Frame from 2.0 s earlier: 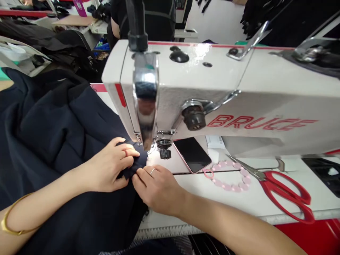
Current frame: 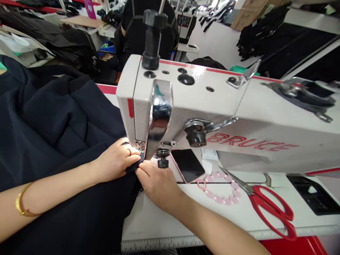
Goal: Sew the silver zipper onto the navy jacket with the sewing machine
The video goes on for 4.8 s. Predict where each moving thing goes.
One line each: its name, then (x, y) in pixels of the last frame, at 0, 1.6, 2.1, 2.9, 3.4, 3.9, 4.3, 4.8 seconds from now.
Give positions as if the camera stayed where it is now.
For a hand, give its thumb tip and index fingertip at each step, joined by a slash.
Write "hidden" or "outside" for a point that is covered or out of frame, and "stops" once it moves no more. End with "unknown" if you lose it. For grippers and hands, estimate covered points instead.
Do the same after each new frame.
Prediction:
navy jacket: (64, 145) (54, 151) (69, 140) (48, 189) (10, 220) (23, 183) (36, 151) (29, 152)
left hand: (127, 161)/(137, 162) (132, 143)/(126, 149) (138, 137)/(132, 144) (39, 211)/(13, 181) outside (51, 150)/(70, 130) (53, 188)/(74, 167) outside/(11, 137)
right hand: (144, 173)/(143, 179) (132, 185)/(129, 188) (140, 174)/(141, 178) (140, 173)/(140, 175) (127, 210)/(124, 218) (117, 215)/(111, 200) (133, 190)/(119, 181) (115, 175)/(108, 157)

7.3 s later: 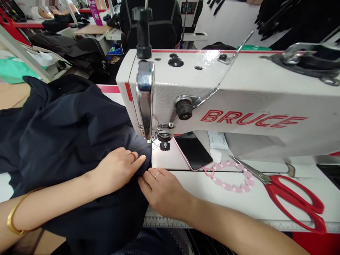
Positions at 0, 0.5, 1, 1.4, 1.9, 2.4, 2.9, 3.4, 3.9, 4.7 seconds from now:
navy jacket: (77, 149) (80, 147) (79, 145) (78, 142) (78, 141) (79, 141) (65, 146) (52, 181) (54, 163) (61, 159)
left hand: (134, 164)/(143, 157) (141, 165)/(148, 160) (148, 163)/(144, 163) (148, 155)/(142, 157) (128, 156)/(136, 153) (144, 163)/(144, 165) (103, 147)/(110, 147) (98, 151)/(104, 150) (130, 194)/(130, 195) (135, 195)/(146, 191)
right hand: (146, 185)/(141, 180) (145, 186)/(140, 179) (145, 189)/(139, 176) (144, 184)/(138, 166) (144, 184)/(138, 171) (145, 183)/(139, 173) (122, 212)/(117, 204) outside (115, 243)/(102, 226) (136, 232)/(136, 220)

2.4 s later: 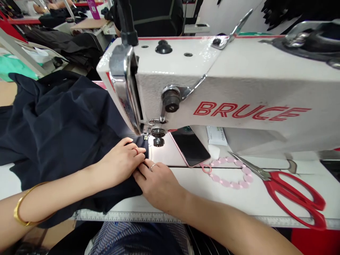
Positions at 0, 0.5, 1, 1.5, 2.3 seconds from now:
navy jacket: (72, 138) (57, 143) (46, 178) (46, 160) (54, 156)
left hand: (139, 160)/(139, 162) (97, 144)/(105, 144) (94, 148)/(100, 147) (125, 190)/(126, 191) (130, 191)/(141, 187)
right hand: (140, 180)/(134, 170) (116, 208)/(113, 200) outside (110, 238)/(97, 221) (130, 227)/(130, 216)

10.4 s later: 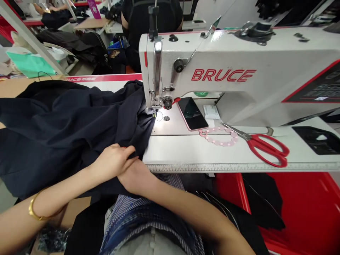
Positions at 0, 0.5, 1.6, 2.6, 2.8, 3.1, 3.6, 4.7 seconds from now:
navy jacket: (80, 135) (93, 132) (96, 131) (100, 130) (100, 130) (100, 130) (96, 131) (104, 117)
left hand: (136, 158)/(130, 158) (132, 169)/(141, 164) (134, 151)/(137, 149) (139, 164)/(140, 164) (139, 166)/(142, 165) (139, 170)/(144, 164) (142, 169)/(146, 164) (149, 138)/(142, 140)
right hand: (119, 180)/(113, 177) (147, 169)/(143, 168) (149, 164)/(146, 154) (147, 170)/(146, 178) (146, 172)/(148, 183) (146, 172)/(154, 184) (150, 176)/(147, 182) (159, 166)/(152, 165)

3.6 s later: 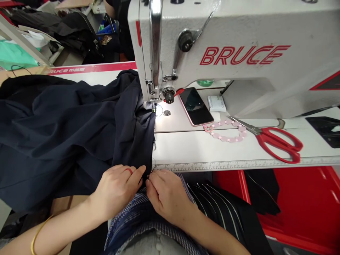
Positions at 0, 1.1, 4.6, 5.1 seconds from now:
navy jacket: (80, 136) (85, 128) (88, 130) (88, 130)
left hand: (141, 174)/(146, 167) (147, 137)/(140, 140) (151, 192)/(181, 191) (145, 64)/(154, 61)
right hand: (150, 180)/(148, 187) (159, 168)/(152, 167) (198, 111)/(207, 99) (196, 120)/(199, 109)

